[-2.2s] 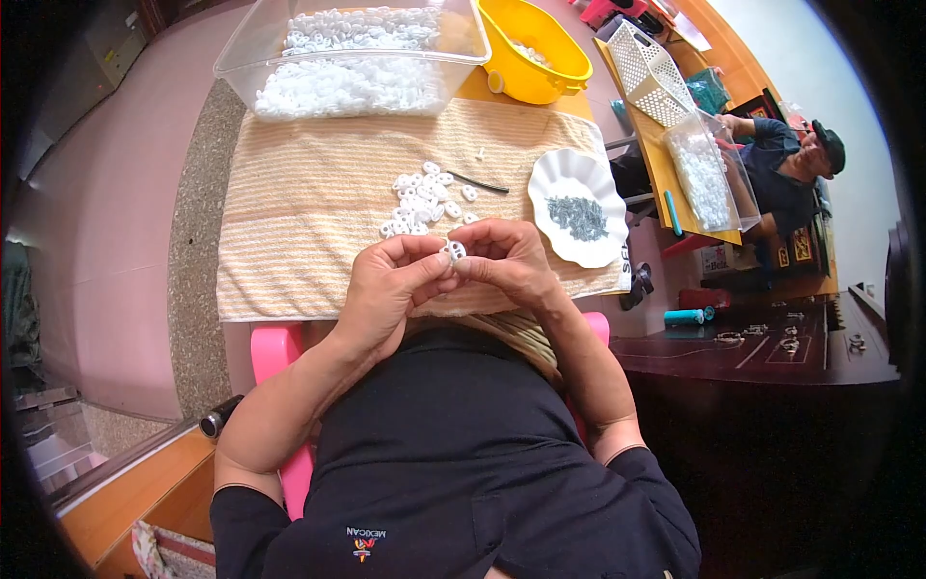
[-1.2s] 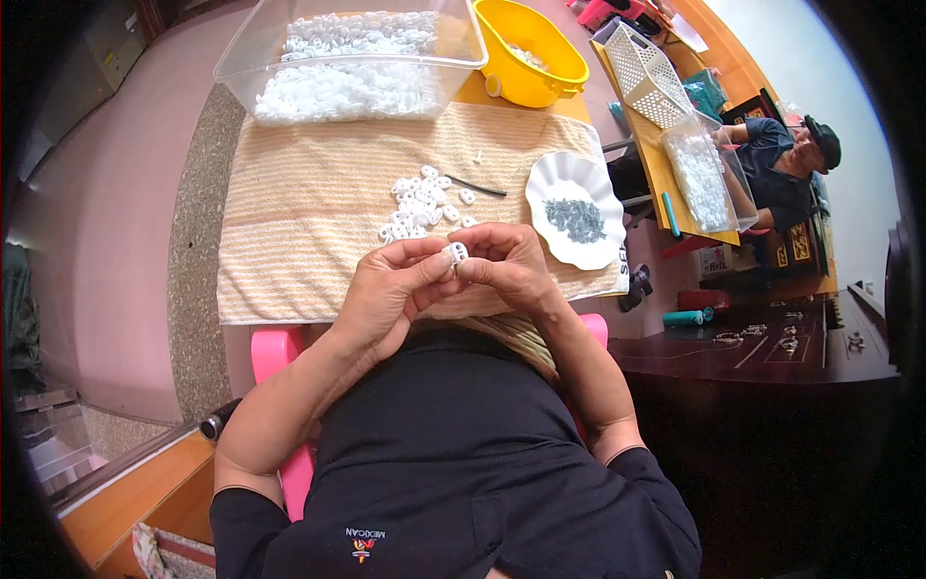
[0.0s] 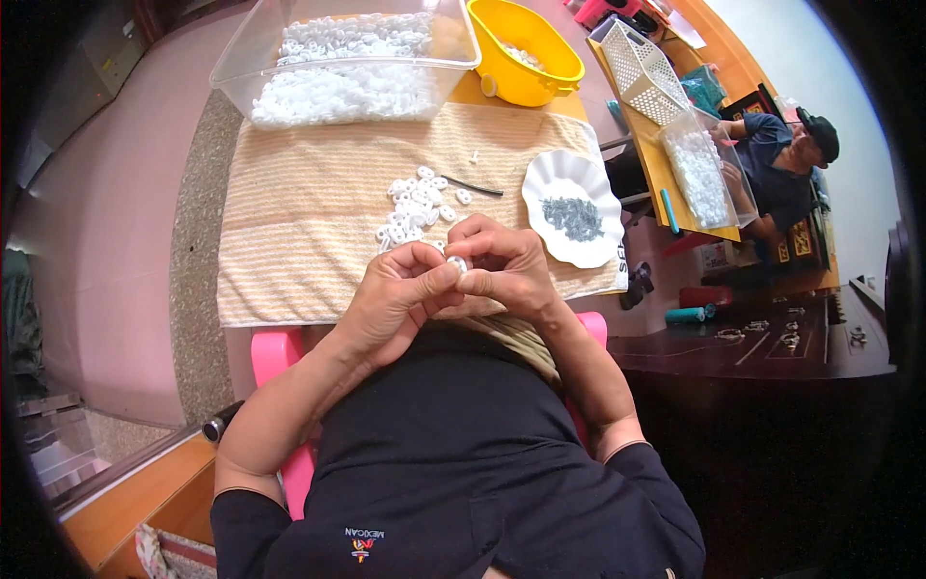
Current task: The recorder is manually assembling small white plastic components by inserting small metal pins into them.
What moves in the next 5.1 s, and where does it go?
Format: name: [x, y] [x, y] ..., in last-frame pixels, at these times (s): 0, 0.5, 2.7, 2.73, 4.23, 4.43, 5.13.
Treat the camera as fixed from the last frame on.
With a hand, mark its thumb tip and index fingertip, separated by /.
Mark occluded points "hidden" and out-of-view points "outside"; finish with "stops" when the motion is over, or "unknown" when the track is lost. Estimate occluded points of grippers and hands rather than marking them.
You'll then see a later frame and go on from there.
left hand: [449, 266]/[446, 267] [437, 252]/[443, 253] [418, 236]/[425, 237] [419, 236]/[425, 237] [398, 222]/[404, 222] stops
right hand: [460, 285]/[451, 254] [458, 278]/[450, 246] [876, 301]/[875, 286] [875, 299]/[873, 284] [455, 239]/[444, 228] [451, 249]/[443, 230] [456, 239]/[458, 231]

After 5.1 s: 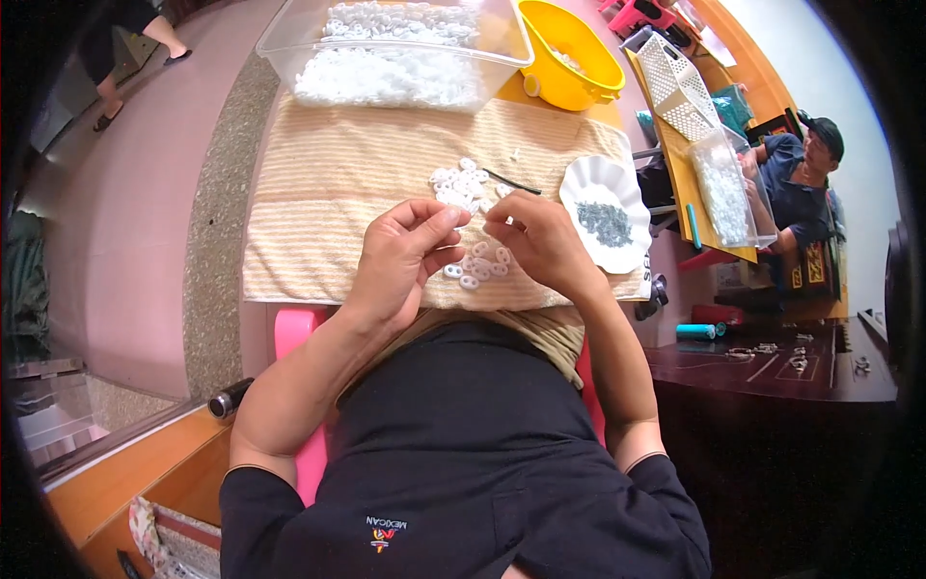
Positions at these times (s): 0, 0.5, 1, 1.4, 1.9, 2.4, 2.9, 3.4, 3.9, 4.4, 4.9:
small white plastic stem: hidden hidden [489, 254] [494, 261] [492, 263] [494, 263] [494, 263] [494, 265] [498, 265] [496, 267] [507, 266]
small metal pin: hidden hidden hidden hidden hidden hidden hidden hidden hidden [584, 222] [513, 266]
left hand: [448, 212]/[449, 213] [475, 234]/[476, 240] [485, 257]/[480, 248] [490, 265]/[491, 249] [490, 267]/[491, 251] [492, 269]/[491, 254] [492, 270]/[492, 255] [493, 271]/[492, 256] [495, 271]/[495, 257] [494, 272]/[494, 258] [500, 267]/[499, 261]
right hand: [494, 234]/[496, 226] [491, 253]/[486, 240] [499, 257]/[488, 246] [532, 251]/[527, 239] [588, 217]/[586, 209] [589, 221]/[589, 212] [594, 225]/[592, 216] [596, 228]/[593, 226] [590, 234]/[588, 223] [590, 226]/[584, 218] [523, 265]/[518, 256]

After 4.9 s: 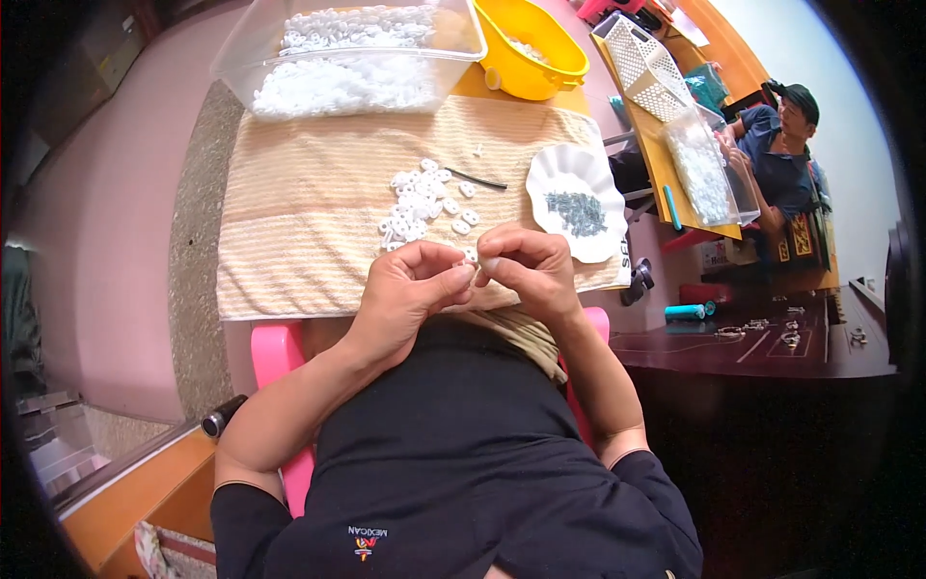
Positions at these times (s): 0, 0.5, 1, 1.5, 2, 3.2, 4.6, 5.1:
right hand: [490, 263]/[483, 254] [480, 269]/[472, 259] [482, 260]/[468, 259] [484, 273]/[475, 272] [484, 278]/[474, 270] [525, 219]/[526, 217] [483, 283]/[472, 278] [484, 273]/[479, 270]

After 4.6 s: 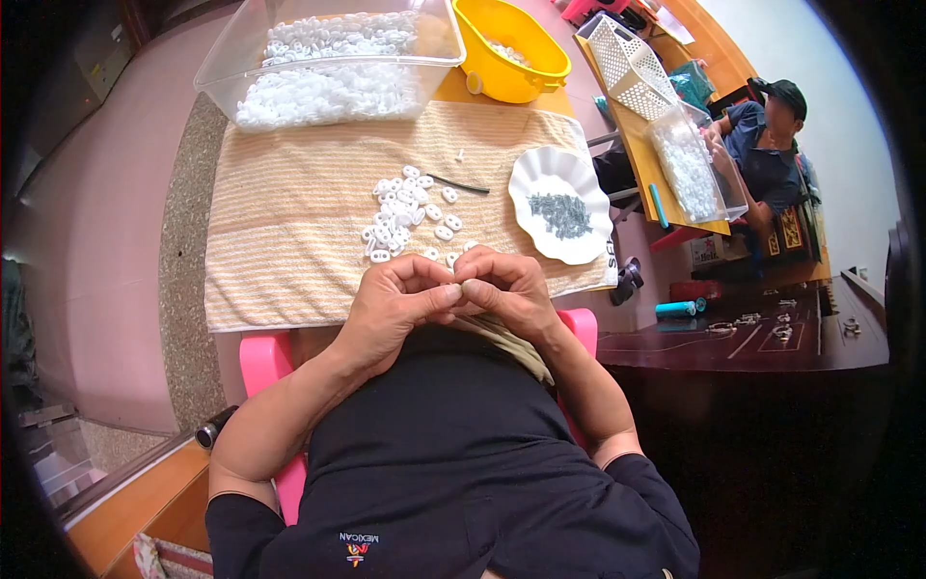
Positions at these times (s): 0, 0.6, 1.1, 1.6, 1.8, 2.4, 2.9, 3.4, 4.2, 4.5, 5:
right hand: [468, 288]/[457, 283] [468, 278]/[464, 275] [467, 279]/[461, 276] [467, 280]/[460, 277] [465, 281]/[460, 279] [461, 279]/[456, 279] [461, 275]/[452, 278] [463, 278]/[458, 277] [469, 233]/[469, 226] [466, 224]/[465, 217] [459, 226]/[466, 221]

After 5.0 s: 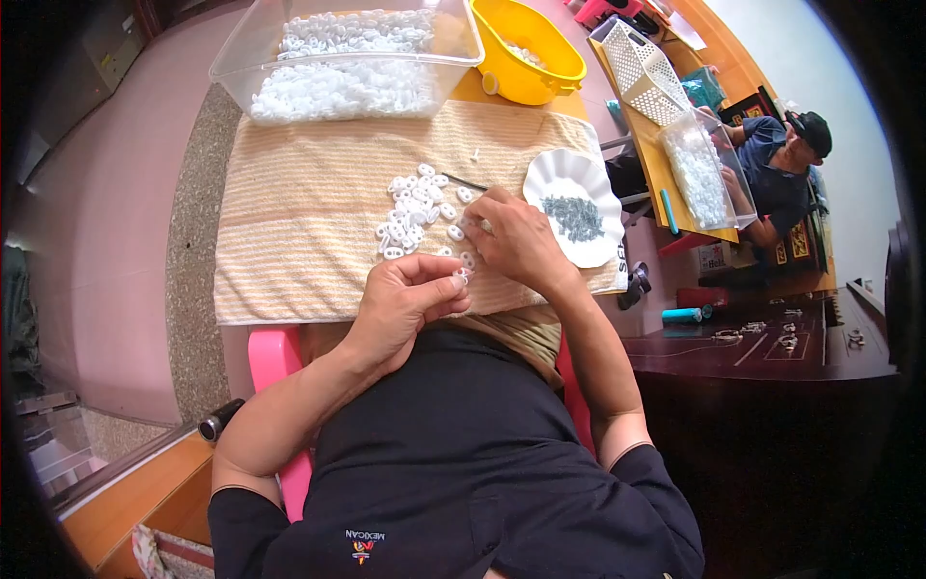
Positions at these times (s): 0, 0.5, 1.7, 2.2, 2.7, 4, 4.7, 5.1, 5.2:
right hand: [472, 225]/[479, 221] [477, 233]/[473, 213] [477, 271]/[465, 248] [479, 265]/[467, 251] [475, 267]/[464, 249] [478, 272]/[465, 251] [474, 279]/[460, 257] stops

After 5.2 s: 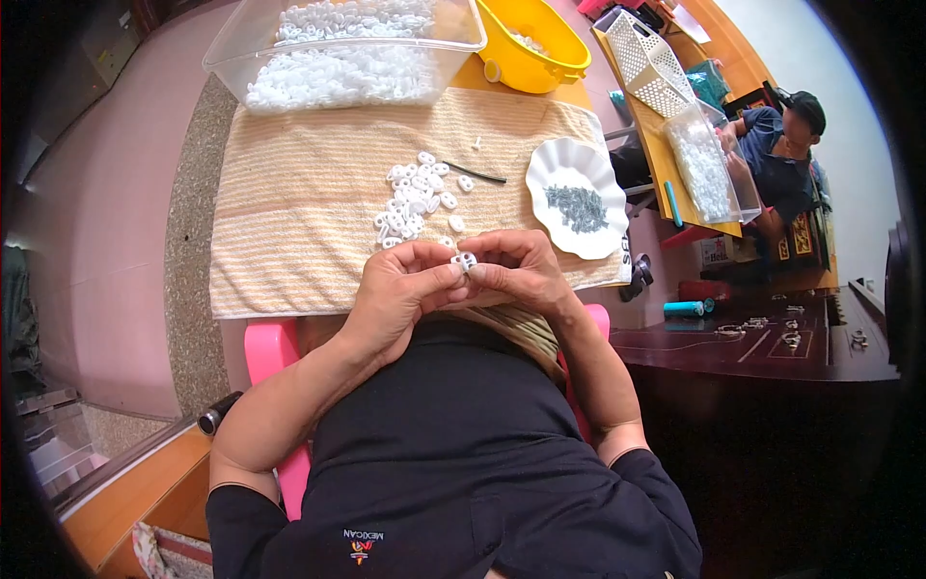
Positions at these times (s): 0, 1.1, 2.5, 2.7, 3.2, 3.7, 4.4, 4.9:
left hand: [456, 266]/[455, 257] [458, 266]/[459, 258] [456, 259]/[454, 267] [457, 261]/[455, 269] [449, 251]/[447, 258] [448, 252]/[446, 259] [442, 245]/[439, 252] [426, 233]/[423, 239]
right hand: [477, 270]/[459, 250] [485, 273]/[465, 250] [487, 267]/[485, 250] [532, 189]/[530, 177] [580, 74]/[583, 55] [516, 223]/[506, 209] [510, 219]/[506, 208] [495, 211]/[497, 204]

